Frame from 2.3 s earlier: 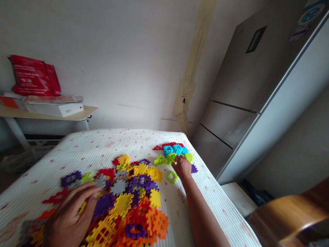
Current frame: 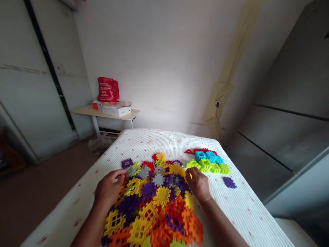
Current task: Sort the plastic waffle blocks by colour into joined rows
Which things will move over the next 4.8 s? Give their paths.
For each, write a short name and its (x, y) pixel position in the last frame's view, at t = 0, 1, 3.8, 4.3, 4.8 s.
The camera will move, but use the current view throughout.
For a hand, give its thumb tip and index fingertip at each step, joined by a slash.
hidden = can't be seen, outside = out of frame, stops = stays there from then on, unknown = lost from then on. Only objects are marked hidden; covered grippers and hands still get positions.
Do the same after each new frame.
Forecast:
lime green waffle block: hidden hidden (231, 170) (225, 168) (225, 167)
left hand: (122, 175)/(125, 172) (155, 161)/(152, 157) unknown
right hand: (188, 172)/(186, 176) (186, 175)/(184, 179) (230, 170)/(232, 168) (226, 170)/(228, 167) (224, 167)/(227, 165)

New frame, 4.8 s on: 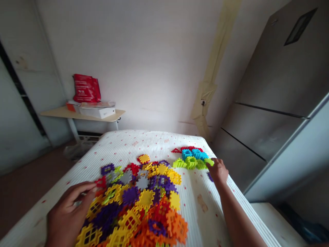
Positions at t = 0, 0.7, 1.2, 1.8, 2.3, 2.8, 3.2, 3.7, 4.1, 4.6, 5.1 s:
yellow open-frame block: (113, 193) (121, 190) (128, 193) (127, 208) stops
lime green window block: (109, 196) (109, 196) (114, 192) (119, 188) (123, 184) (124, 181) (124, 181) (126, 178) (128, 177) (146, 183) (174, 163)
left hand: (94, 189)/(95, 185) (115, 196)/(121, 184) (123, 198)/(125, 182) (117, 193)/(120, 187) (114, 193)/(120, 188) (116, 193)/(122, 186) (117, 191)/(120, 191) (122, 179)/(128, 174) (127, 173)/(127, 171) (140, 182)/(137, 187) (138, 184)/(136, 184)
right hand: (209, 162)/(211, 160) (186, 173)/(183, 172) (179, 178)/(177, 179) (177, 179)/(176, 181) (177, 179)/(176, 183) (177, 179)/(176, 183) (176, 179)/(176, 184) (177, 179)/(176, 184) (179, 177)/(178, 181) (149, 193)/(147, 183) (175, 166)/(172, 160)

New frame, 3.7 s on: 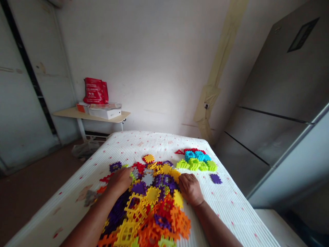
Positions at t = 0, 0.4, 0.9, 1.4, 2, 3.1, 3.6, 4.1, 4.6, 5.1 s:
lime green window block: (133, 176) (136, 174) (153, 180) (178, 163) (183, 162) stops
left hand: (129, 176)/(134, 172) (134, 170)/(134, 168) (147, 179)/(144, 183) (145, 180)/(143, 180) (144, 181)/(142, 183) (122, 173)/(123, 166) (128, 170)/(129, 163) unknown
right hand: (180, 179)/(180, 183) (182, 177)/(181, 181) (155, 189)/(154, 180) (179, 166)/(176, 160) (186, 163)/(184, 159) (179, 178)/(177, 179) (180, 189)/(181, 193) (181, 189)/(180, 192) stops

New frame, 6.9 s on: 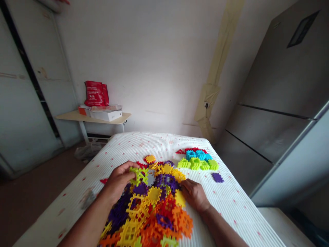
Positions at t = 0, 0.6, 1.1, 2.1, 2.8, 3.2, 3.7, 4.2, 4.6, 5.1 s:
lime green lattice block: (139, 172) (164, 186) (198, 178) (195, 171) (187, 162) stops
lime green ring block: (139, 179) (150, 199) (138, 191) (132, 185) (131, 184) (131, 185) (143, 181) (152, 184) (153, 189) (164, 180)
left hand: (137, 173)/(139, 168) (153, 193)/(151, 188) (140, 185)/(141, 179) (137, 181)/(133, 172) (136, 181)/(132, 173) (135, 180)/(133, 173) (140, 180)/(141, 168) (146, 184)/(146, 179) (148, 185)/(145, 187) (151, 187)/(148, 184)
right hand: (183, 185)/(180, 188) (167, 192)/(163, 193) (204, 183)/(200, 184) (202, 174)/(197, 172) (191, 162)/(186, 160) (191, 162)/(186, 160) (165, 178)/(162, 176) (161, 186)/(159, 190) (160, 195)/(157, 193) (167, 186)/(169, 176)

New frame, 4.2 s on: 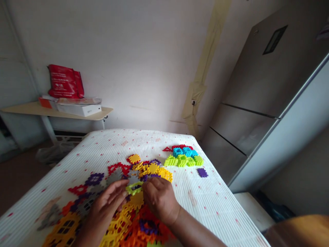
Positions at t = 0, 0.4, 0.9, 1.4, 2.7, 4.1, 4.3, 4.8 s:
lime green ring block: (135, 188) (136, 194) (149, 182) (183, 159) hidden hidden hidden hidden
solid lime green block: hidden hidden hidden hidden hidden (146, 201) (141, 211) (140, 194)
left hand: (128, 189)/(128, 182) (129, 190)/(127, 192) (134, 192)/(130, 189) (130, 189)/(127, 188) (121, 191)/(123, 190) (135, 196)/(139, 191) (140, 200)/(143, 195) (134, 193)/(131, 195)
right hand: (145, 189)/(143, 193) (144, 199)/(140, 197) (152, 188)/(155, 177) (184, 159)/(187, 158) (172, 165)/(170, 162) (153, 189)/(151, 190) (147, 199)/(143, 198) (137, 208)/(142, 189)

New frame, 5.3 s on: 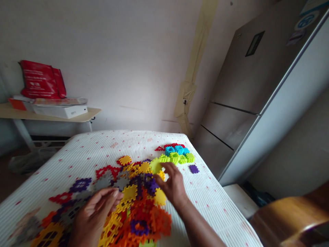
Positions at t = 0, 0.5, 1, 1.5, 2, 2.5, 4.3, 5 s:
solid lime green block: (156, 165) (192, 155) (191, 156) (184, 159) (184, 159) (184, 159) hidden hidden
lime green window block: (147, 244) (147, 244) (147, 244) (147, 244) (147, 244) outside (187, 159) (183, 159)
left hand: (118, 191)/(117, 191) (115, 190)/(114, 191) (116, 190)/(114, 191) (112, 191)/(109, 190) (90, 188)/(87, 186) (97, 190)/(95, 187) unknown
right hand: (158, 174)/(161, 164) (192, 157)/(193, 155) (191, 157)/(192, 156) (185, 156)/(184, 154) (157, 236)/(156, 238) outside (187, 162)/(189, 160) (183, 162)/(184, 161)

